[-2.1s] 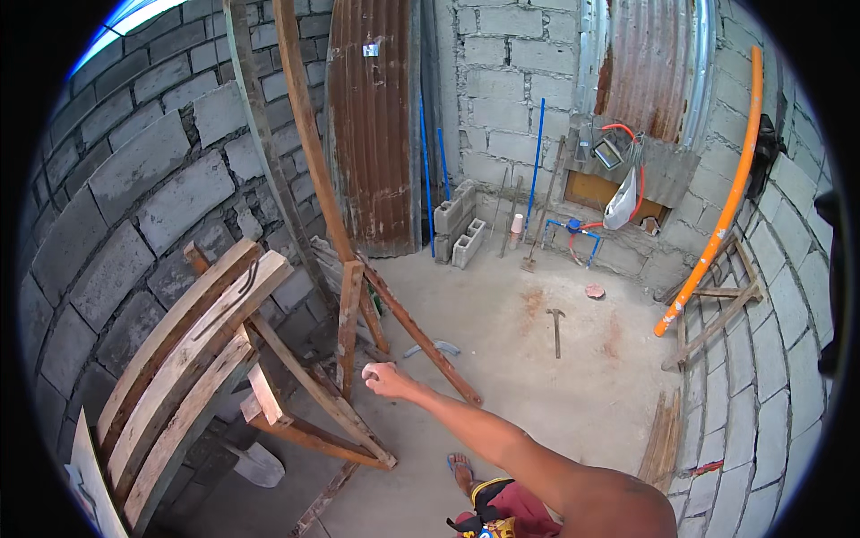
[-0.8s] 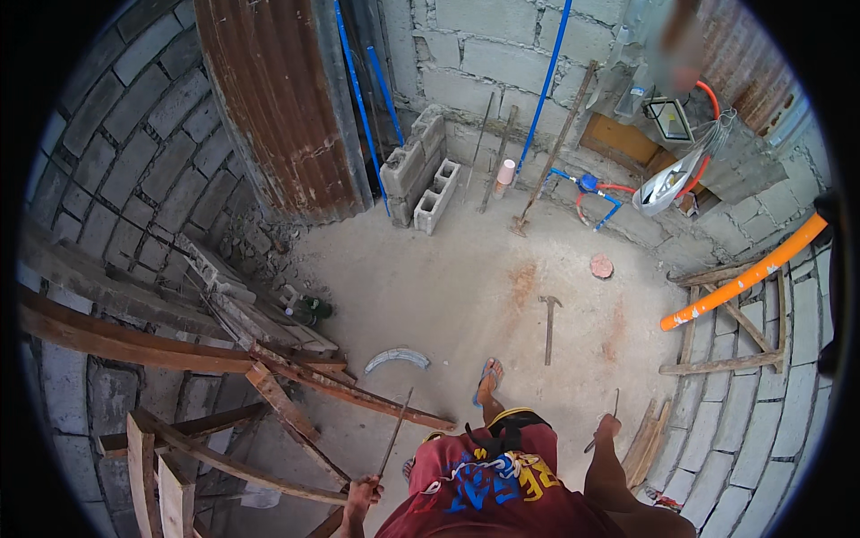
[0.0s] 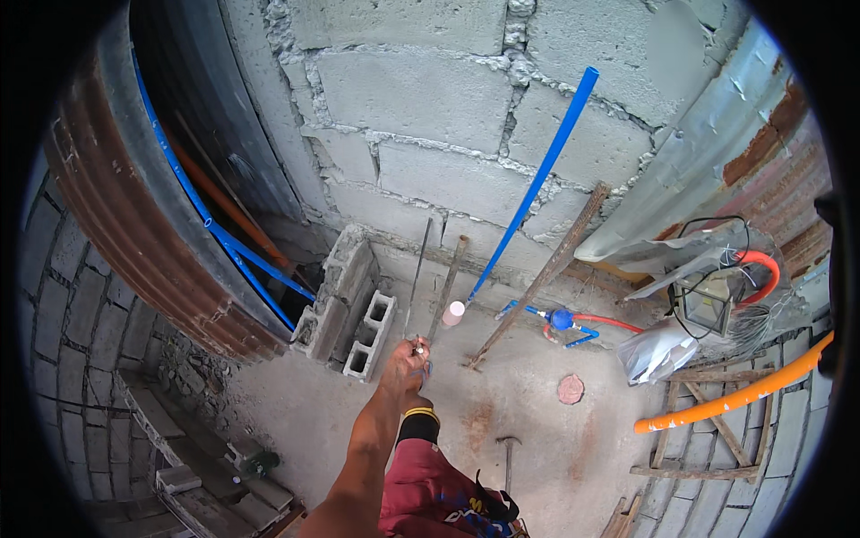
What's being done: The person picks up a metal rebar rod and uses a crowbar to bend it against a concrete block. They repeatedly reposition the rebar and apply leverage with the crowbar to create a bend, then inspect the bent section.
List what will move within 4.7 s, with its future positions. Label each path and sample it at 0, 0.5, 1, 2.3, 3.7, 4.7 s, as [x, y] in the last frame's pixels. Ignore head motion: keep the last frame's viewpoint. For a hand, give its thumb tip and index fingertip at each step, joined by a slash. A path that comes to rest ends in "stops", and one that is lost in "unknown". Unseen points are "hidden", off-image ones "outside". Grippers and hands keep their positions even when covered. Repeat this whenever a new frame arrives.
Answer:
hooked rebar tool with loop handle: [539, 523] [533, 410] [504, 367] hidden hidden hidden
shorter straight rebar rod: [419, 350] [422, 282] [417, 219] [419, 295] [387, 329] [423, 258]
left hand: [415, 339]/[419, 336] [427, 296]/[432, 294] [436, 246]/[428, 238] [434, 306]/[433, 302] [401, 345]/[405, 345] [424, 280]/[432, 279]
right hand: [519, 537]/[520, 537] [555, 485]/[555, 493] [515, 459]/[515, 456] [551, 428]/[554, 429] [508, 420]/[515, 426] [485, 448]/[491, 461]

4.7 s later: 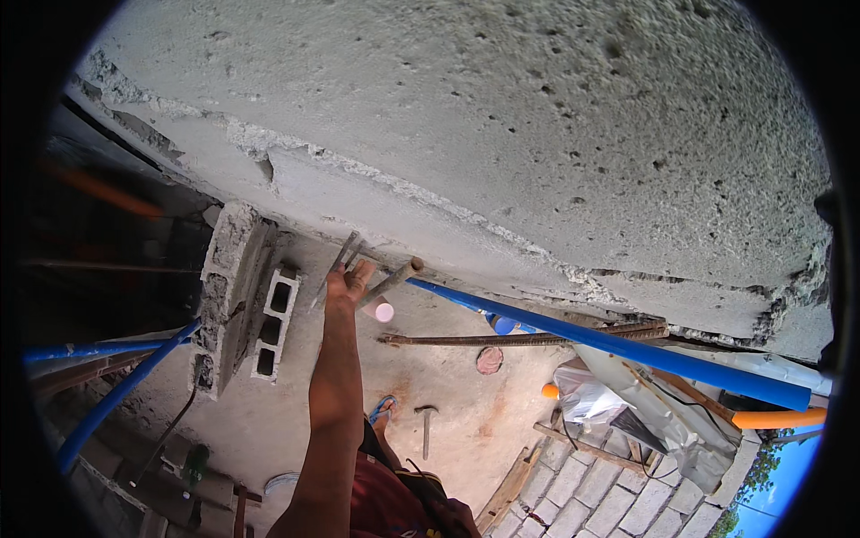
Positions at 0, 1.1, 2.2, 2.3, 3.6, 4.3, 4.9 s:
hooked rebar tool with loop handle: hidden [694, 487] [730, 474] [739, 463] [657, 507] [335, 529] outside
shorter straight rebar rod: [345, 269] [346, 287] stops
thin piece of tie wire: hidden hidden hidden hidden outside [309, 525] [350, 504]
left hand: [340, 268]/[350, 264] [317, 215]/[310, 202] [533, 485]/[520, 481] [557, 481]/[546, 472] outside outside/[345, 522] [315, 514]/[315, 507]
right hand: [435, 507]/[438, 509] [674, 477]/[671, 482] [724, 463]/[715, 469] [720, 456]/[711, 461] outside/[611, 537] outside outside

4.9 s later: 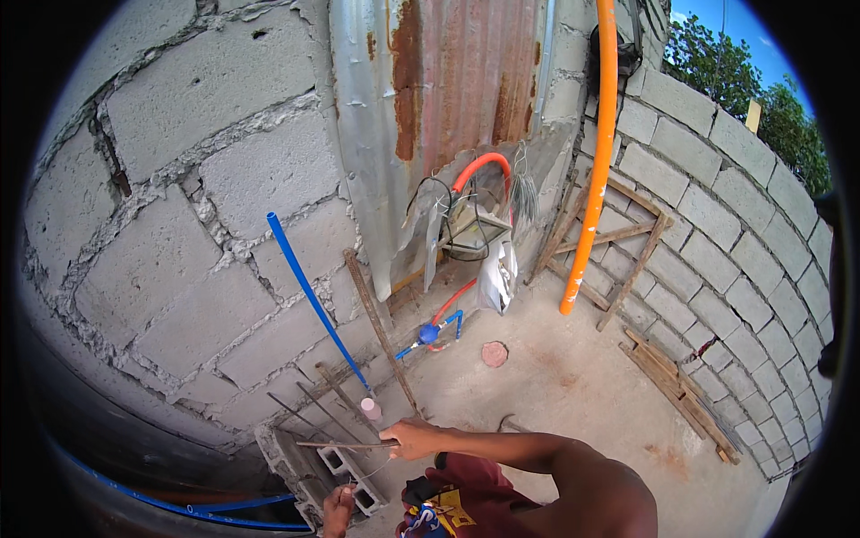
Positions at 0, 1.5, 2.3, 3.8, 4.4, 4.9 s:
hooked rebar tool with loop handle: [352, 445] [597, 232] [621, 141] [570, 148] [585, 185] [369, 449]
thin piece of tie wire: [368, 475] [557, 218] [510, 188] [521, 154] [420, 322] [349, 466]
left hand: [350, 491]/[352, 491] [550, 215]/[550, 223] [512, 200]/[507, 194] [512, 151]/[512, 166] [371, 319]/[386, 323] [360, 467]/[377, 471]
right hand: [397, 457]/[398, 444] [578, 260]/[587, 268] [593, 176]/[602, 187] [571, 186]/[576, 190] [559, 193]/[565, 204] [415, 469]/[425, 457]

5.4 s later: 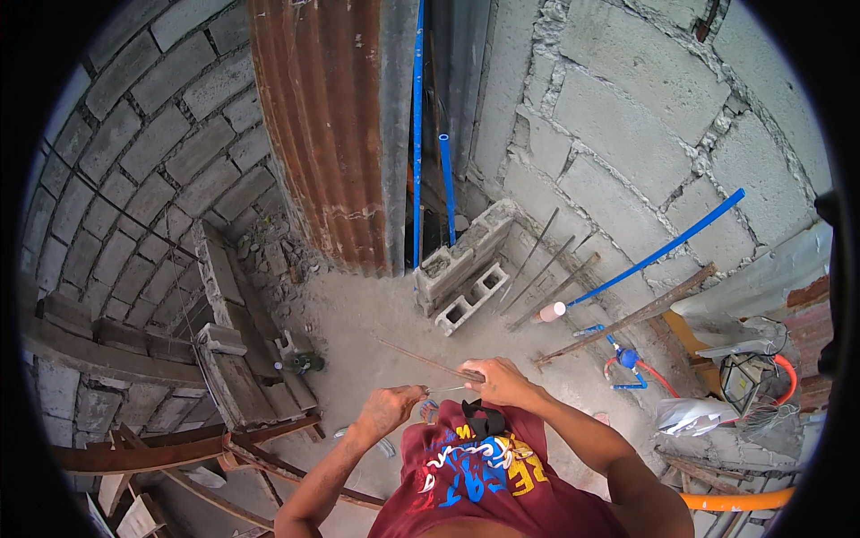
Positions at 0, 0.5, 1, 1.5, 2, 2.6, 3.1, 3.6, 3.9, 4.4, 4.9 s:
hooked rebar tool with loop handle: [430, 363] [515, 226] [512, 239] [533, 228] [544, 240] [530, 242] [507, 121] [410, 173] [404, 184] [397, 179] [404, 161]
longer straight rebar rod: [529, 256] [529, 256] [529, 256] [529, 256] [529, 256] [521, 232] [530, 151] [448, 190] [442, 204] [435, 192] [427, 177]
thin piece of tie wire: [441, 390] hidden hidden hidden hidden hidden hidden hidden hidden [426, 223] [401, 179]
left hand: [426, 392]/[426, 384] [498, 235]/[512, 257] [513, 266]/[500, 279] [393, 286]/[400, 294] [391, 320]/[392, 322] [491, 284]/[487, 276] [510, 202]/[501, 200] [447, 230]/[436, 220] [441, 233]/[429, 224] [444, 219]/[431, 214] [412, 194]/[404, 186]
right hand: [467, 385]/[462, 372] [526, 271]/[523, 269] [523, 270]/[519, 261] [540, 247]/[536, 242] [547, 239]/[547, 234] [547, 231]/[537, 229] [560, 97]/[551, 92] [458, 163]/[439, 162] [446, 175]/[430, 174] [440, 168]/[429, 168] [438, 154]/[430, 157]

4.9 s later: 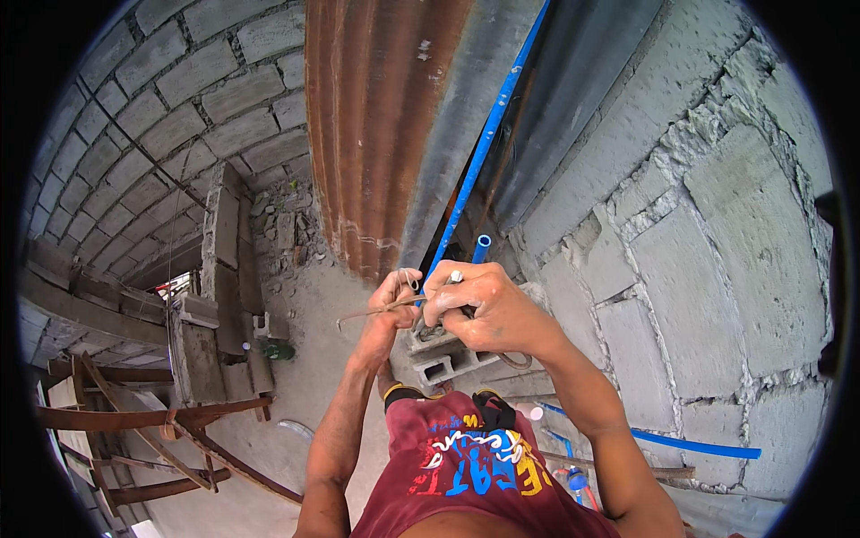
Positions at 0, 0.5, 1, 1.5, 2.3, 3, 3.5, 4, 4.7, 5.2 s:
hooked rebar tool with loop handle: [399, 304] [374, 303] [442, 282] [525, 338] [431, 216] [453, 139] [596, 112] [577, 166] [609, 221] [591, 388]
longer straight rebar rod: [433, 307] [414, 293] [416, 296] [394, 297] [408, 262] [475, 216] [554, 218] [567, 258] [565, 297] [565, 441]
thin piece of tie wire: [407, 278] [413, 288] [418, 296] [421, 302] [417, 268] [412, 225] [404, 327] [413, 378] [378, 363] [426, 283]
left hand: [411, 309]/[408, 286] [432, 318]/[427, 295] [431, 312]/[423, 308] [426, 308]/[421, 303] [433, 303]/[422, 301] [410, 245]/[401, 255] [401, 343]/[397, 341] [420, 400]/[418, 399] [379, 394]/[382, 383] [427, 292]/[428, 311]
right hand: [450, 309]/[435, 315] [426, 303]/[418, 308] [499, 302]/[489, 252] [537, 369]/[521, 367] [442, 292]/[443, 269] [450, 249]/[450, 246] [513, 217]/[510, 218] [514, 272]/[513, 267] [546, 297]/[542, 298] [550, 437]/[554, 432]

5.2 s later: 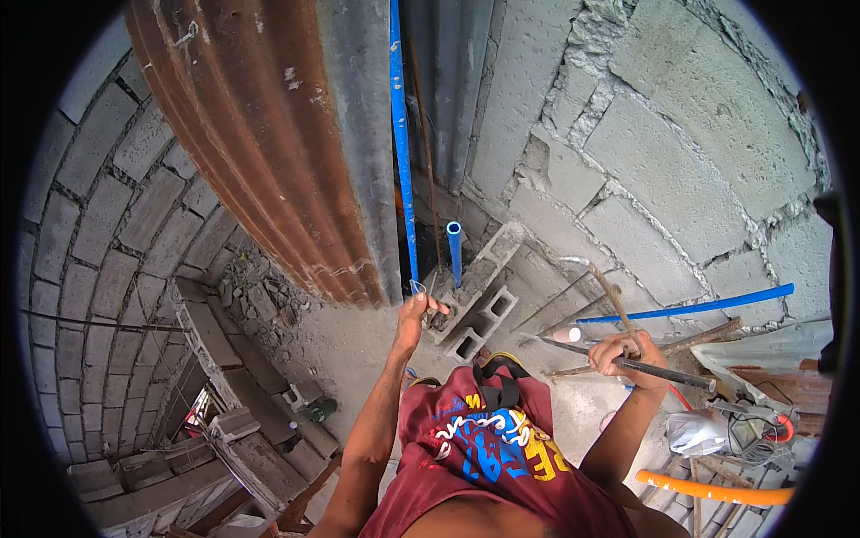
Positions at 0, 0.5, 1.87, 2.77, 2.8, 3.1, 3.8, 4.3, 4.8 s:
hooked rebar tool with loop handle: [621, 312] [650, 402] [689, 350] [628, 499] [624, 505] outside [677, 289] [510, 121] [395, 105]
longer straight rebar rod: [618, 360] [607, 455] [645, 414] [560, 507] [557, 514] outside [642, 352] [551, 241] [434, 218]
thin piece of tie wire: [418, 288] [433, 300] [406, 270] [431, 312] [431, 315] [422, 327] [368, 311] [397, 354] hidden
left hand: [423, 296]/[434, 311] [430, 307]/[430, 326] [410, 281]/[428, 297] [423, 321]/[420, 337] [422, 322]/[419, 338] [416, 331]/[411, 344] [372, 321]/[380, 323] [410, 366]/[412, 358] [398, 343]/[392, 330]
right hand: [607, 375]/[607, 366] [596, 450]/[604, 442] [629, 413]/[631, 402] [571, 498]/[577, 493] [562, 508]/[568, 503] outside [636, 351]/[639, 351] [533, 269]/[534, 253] [414, 267]/[416, 252]

